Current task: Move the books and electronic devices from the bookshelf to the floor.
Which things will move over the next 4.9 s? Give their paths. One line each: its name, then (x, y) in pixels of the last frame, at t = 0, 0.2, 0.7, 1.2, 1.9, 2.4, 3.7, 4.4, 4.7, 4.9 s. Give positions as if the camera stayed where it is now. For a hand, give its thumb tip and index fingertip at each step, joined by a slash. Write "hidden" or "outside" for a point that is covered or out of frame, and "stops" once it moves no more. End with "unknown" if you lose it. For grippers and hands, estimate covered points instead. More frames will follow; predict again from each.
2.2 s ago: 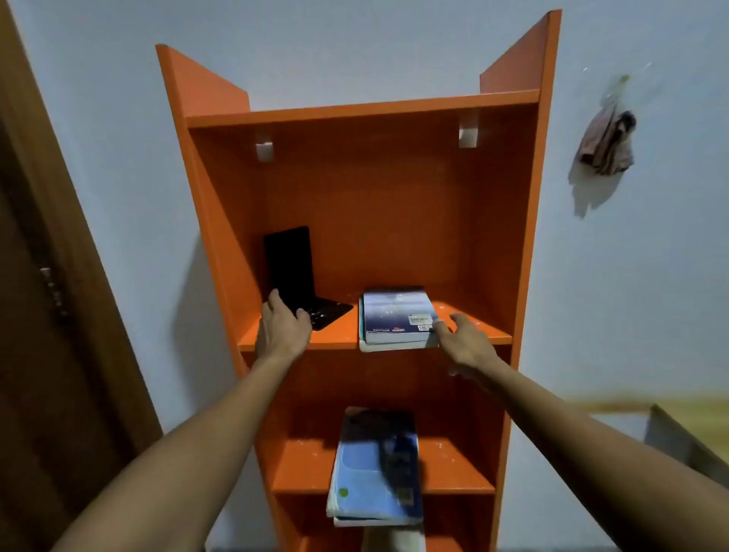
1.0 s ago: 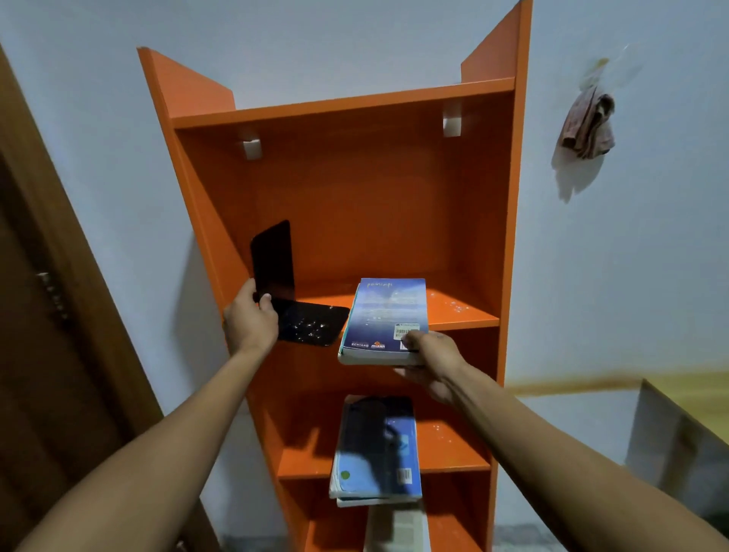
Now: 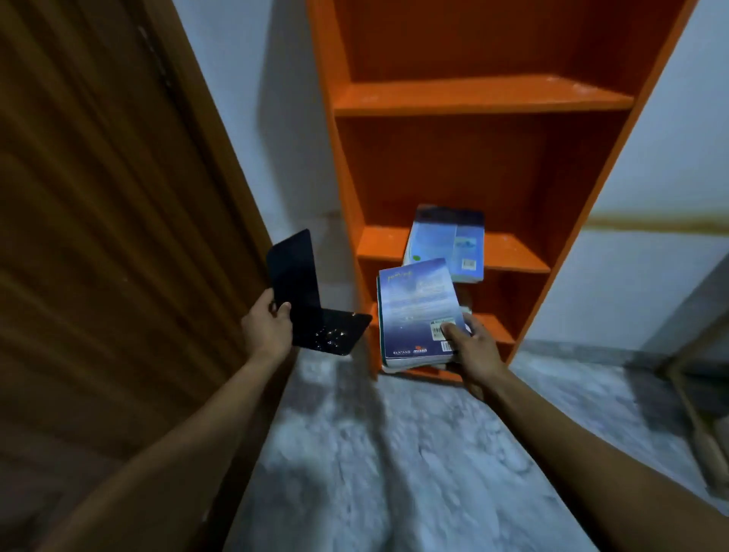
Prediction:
black L-shaped metal bookend: (308, 305) (330, 355) (372, 448) (379, 455) stops
small book stack with purple-blue cover: (418, 313) (417, 365) (431, 454) (430, 466) (430, 481) (430, 481) (430, 481) (430, 481) hidden hidden
large book stack with light blue cover: (447, 241) (447, 241) (447, 241) (447, 241) (447, 241) (447, 241) (441, 300) (450, 417) (455, 439) (452, 455)
book stack with cream cover: (465, 305) (465, 305) (465, 305) (465, 305) (465, 305) (465, 305) (438, 349) (440, 445) (435, 478) (429, 486)
left hand: (284, 302)/(288, 296) (310, 352)/(309, 345) (360, 450)/(357, 443) (367, 457)/(366, 455) (367, 388)/(363, 373) (422, 324)/(407, 316) (425, 363)/(417, 352) (424, 447)/(422, 433) (421, 479)/(420, 462) (415, 479)/(416, 470)
right hand: (444, 328)/(443, 316) (437, 377)/(438, 367) (443, 464)/(446, 457) (439, 483)/(444, 477) (450, 404)/(454, 398) (501, 290)/(510, 279) (454, 316)/(477, 296) (471, 426)/(475, 414) (475, 449)/(477, 436) (469, 464)/(472, 452)

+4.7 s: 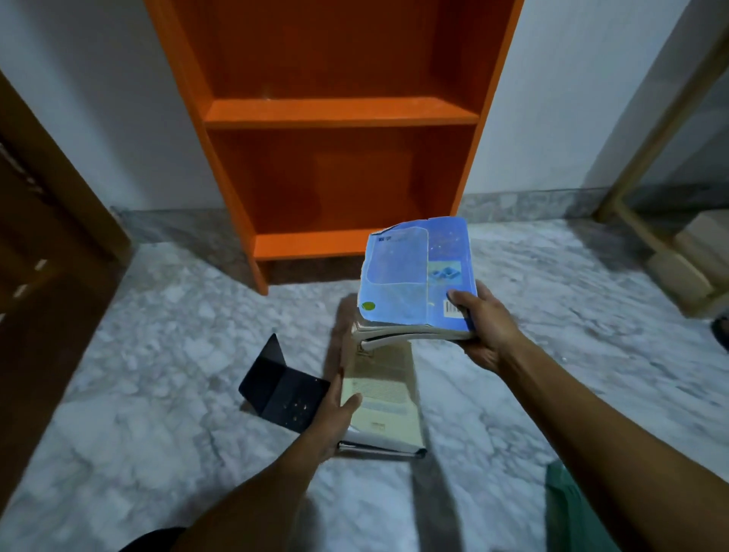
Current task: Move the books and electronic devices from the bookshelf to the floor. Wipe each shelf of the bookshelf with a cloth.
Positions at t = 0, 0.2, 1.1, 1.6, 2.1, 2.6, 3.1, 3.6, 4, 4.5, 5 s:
large book stack with light blue cover: (416, 279) (411, 323) (371, 390) (384, 354) hidden hidden hidden hidden hidden hidden hidden
book stack with cream cover: (382, 395) (374, 412) hidden hidden hidden hidden hidden hidden hidden hidden hidden
left hand: (361, 398)/(354, 373) (350, 405)/(348, 392) (312, 375)/(321, 396) (357, 200)/(348, 207) unknown
right hand: (449, 298)/(448, 278) (440, 337)/(440, 318) (401, 417)/(403, 400) (446, 226)/(458, 220) unknown

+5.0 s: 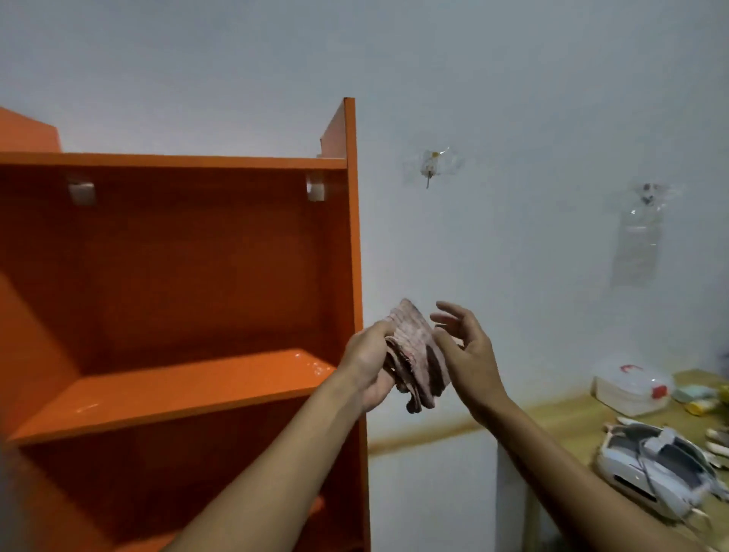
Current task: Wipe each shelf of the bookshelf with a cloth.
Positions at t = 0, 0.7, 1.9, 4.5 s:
pinkish checked cloth: (416, 354) (302, 422) (260, 393) (129, 385)
left hand: (393, 332)/(409, 335) (289, 375)/(284, 388) (130, 422)/(142, 408) (14, 449)/(41, 420)
right hand: (437, 329)/(435, 309) (306, 403)/(287, 411) (231, 414)/(237, 398) (97, 400)/(73, 402)

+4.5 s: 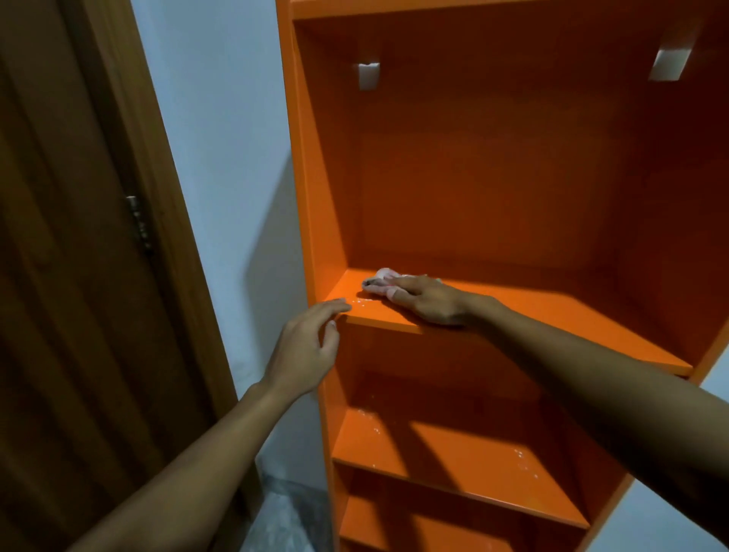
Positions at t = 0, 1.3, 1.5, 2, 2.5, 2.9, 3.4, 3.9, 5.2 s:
pinkish checked cloth: (388, 283) (347, 269) (333, 292) (350, 324) (510, 354) (630, 376) (560, 462) (501, 459) (448, 455)
left hand: (333, 320)/(349, 301) (304, 320)/(305, 265) (289, 321)/(306, 267) (300, 314)/(304, 268) (390, 383)/(392, 324) (465, 448)/(471, 393) (442, 494)/(429, 458) (425, 486)/(409, 449) (416, 479)/(405, 448)
right hand: (384, 295)/(362, 290) (338, 281)/(338, 273) (327, 307)/(328, 303) (364, 349)/(359, 340) (540, 379)/(507, 359) (658, 404)/(622, 377) (568, 477)/(563, 469) (486, 473)/(492, 454) (446, 480)/(440, 453)

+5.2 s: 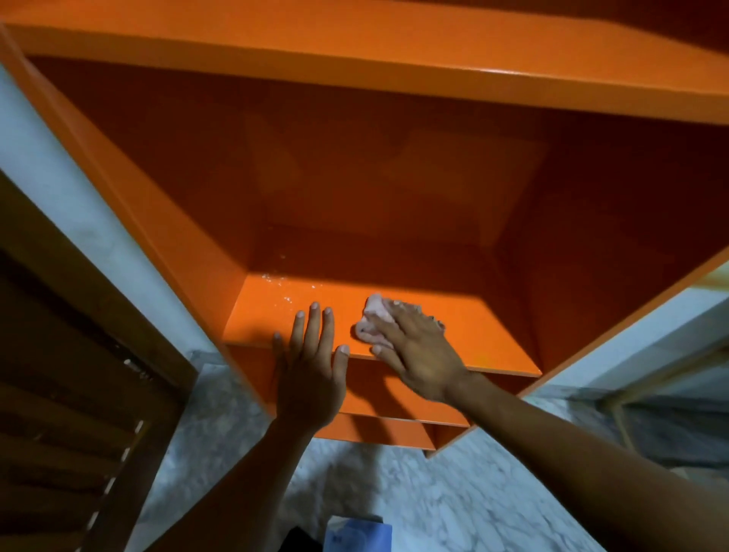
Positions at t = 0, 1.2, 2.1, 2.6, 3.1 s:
pinkish checked cloth: (382, 318) (301, 288) (269, 235) (244, 297) (252, 340)
left hand: (341, 350)/(327, 316) (281, 347)/(263, 310) (256, 391)/(240, 335) (192, 379)/(188, 339) (191, 367)/(190, 315)
right hand: (378, 347)/(373, 316) (302, 304)/(288, 292) (268, 241)/(269, 225) (240, 310)/(240, 299) (258, 368)/(261, 358)

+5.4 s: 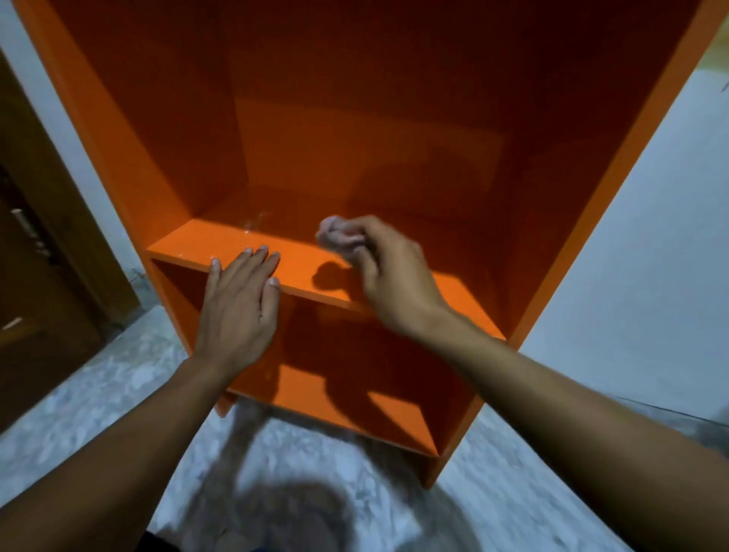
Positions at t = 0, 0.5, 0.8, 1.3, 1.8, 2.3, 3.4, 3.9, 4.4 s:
pinkish checked cloth: (339, 236) (388, 230) (290, 284) (353, 209) (240, 269) (290, 192) (150, 244) (143, 208) (203, 268)
left hand: (272, 278)/(274, 252) (276, 275)/(270, 244) (246, 277)/(241, 246) (242, 284)/(225, 239) (188, 293)/(177, 241) (170, 260)/(123, 210) (84, 264)/(114, 200) (90, 236)/(93, 187) (146, 303)/(159, 264)
right hand: (363, 251)/(338, 230) (367, 242)/(364, 249) (319, 304)/(281, 283) (358, 216)/(344, 199) (260, 279)/(238, 269) (300, 200)/(276, 177) (169, 242)/(140, 227) (141, 246)/(129, 238) (215, 310)/(227, 302)

